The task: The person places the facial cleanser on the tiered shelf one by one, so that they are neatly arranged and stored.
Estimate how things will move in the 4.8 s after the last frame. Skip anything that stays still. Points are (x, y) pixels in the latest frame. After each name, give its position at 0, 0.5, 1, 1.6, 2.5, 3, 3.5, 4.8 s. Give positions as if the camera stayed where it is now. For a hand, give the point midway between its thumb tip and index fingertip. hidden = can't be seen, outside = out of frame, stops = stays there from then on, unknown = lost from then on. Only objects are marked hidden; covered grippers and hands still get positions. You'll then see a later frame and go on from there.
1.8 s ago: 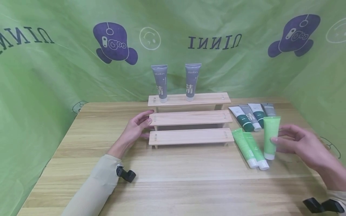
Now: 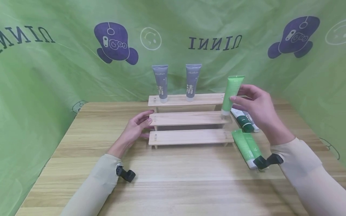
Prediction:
light green tube with white cap: (231, 95) (226, 83) (221, 78) stops
right hand: (233, 93) (228, 81) (223, 76) (221, 78) (225, 84) (232, 93) (246, 115) (264, 149)

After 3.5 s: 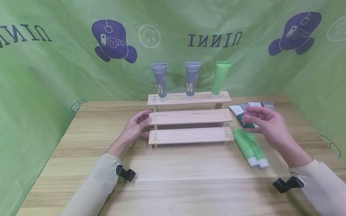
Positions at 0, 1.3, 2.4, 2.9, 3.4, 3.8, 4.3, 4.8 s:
light green tube with white cap: (256, 150) (256, 150) (253, 149) (251, 148) (257, 152) (264, 152) (275, 149) (256, 148)
right hand: (247, 113) (264, 148) (260, 151) (257, 152) (261, 154) (268, 151) (277, 148) (258, 145)

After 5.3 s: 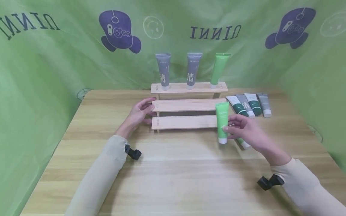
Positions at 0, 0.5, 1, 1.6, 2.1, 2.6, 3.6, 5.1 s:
light green tube with white cap: (222, 122) (203, 113) (186, 103) (171, 94) (165, 93) (164, 94) stops
right hand: (226, 126) (205, 117) (188, 106) (173, 97) (167, 95) (166, 96) (166, 97) (189, 109)

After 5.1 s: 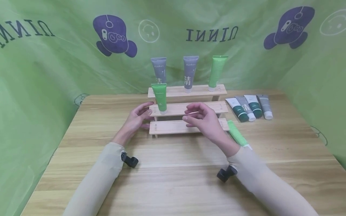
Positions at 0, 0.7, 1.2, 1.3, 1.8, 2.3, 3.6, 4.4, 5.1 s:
light green tube with white cap: (237, 134) (237, 134) (237, 134) (237, 134) (237, 134) (238, 136) (237, 136) (240, 136) (244, 137)
right hand: (186, 113) (223, 128) (245, 131) (246, 131) (246, 130) (240, 131) (236, 135) (241, 135) (248, 135)

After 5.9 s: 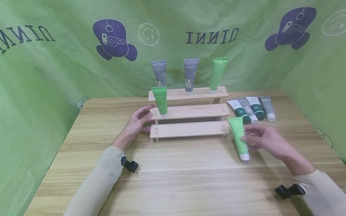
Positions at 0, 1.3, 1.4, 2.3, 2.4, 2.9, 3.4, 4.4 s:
light green tube with white cap: (240, 138) (206, 118) (204, 115) (191, 99) stops
right hand: (244, 135) (209, 116) (207, 114) (193, 97) stops

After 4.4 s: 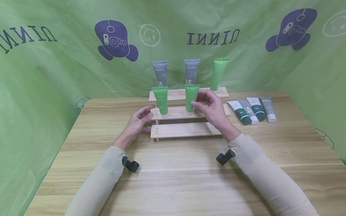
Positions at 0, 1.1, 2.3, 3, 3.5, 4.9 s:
right hand: (194, 98) (205, 105) (257, 127) (281, 118) (279, 112) (270, 111)

